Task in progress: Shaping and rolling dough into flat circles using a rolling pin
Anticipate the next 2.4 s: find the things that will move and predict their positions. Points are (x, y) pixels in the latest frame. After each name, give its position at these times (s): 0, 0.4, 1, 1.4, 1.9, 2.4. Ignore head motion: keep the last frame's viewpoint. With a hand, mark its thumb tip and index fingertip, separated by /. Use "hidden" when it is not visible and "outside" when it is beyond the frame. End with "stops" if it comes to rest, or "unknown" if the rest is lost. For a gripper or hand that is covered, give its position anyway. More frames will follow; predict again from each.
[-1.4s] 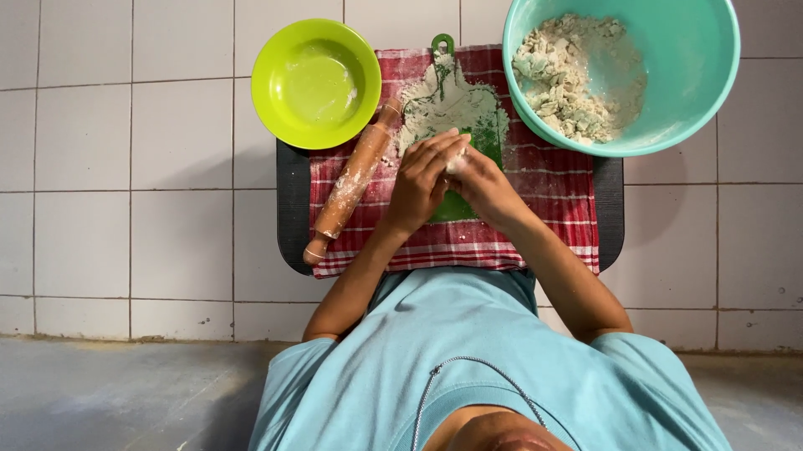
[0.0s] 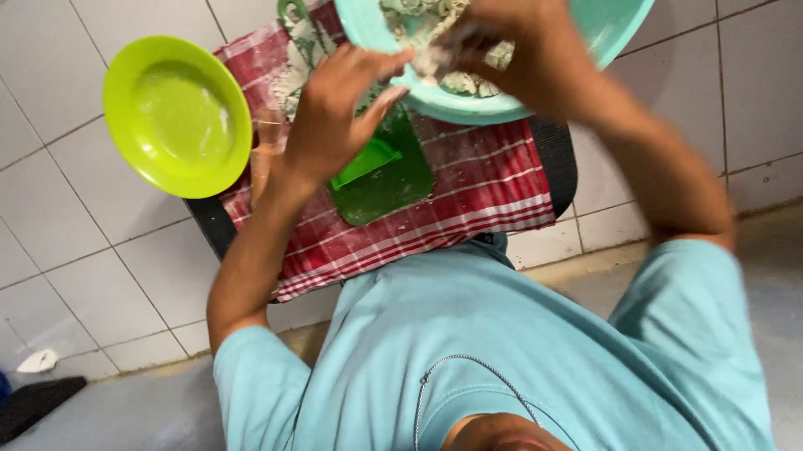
small lump of dough: (429, 60) (436, 31) hidden hidden hidden hidden
green plastic dumpling press: (365, 160) (365, 160) (365, 160) (365, 160) (435, 132) (437, 145)
left hand: (404, 91)/(407, 51) (403, 40)/(415, 28) (376, 89)/(361, 48) (435, 154)/(405, 106) (412, 139)/(417, 113) (437, 155)/(430, 123)

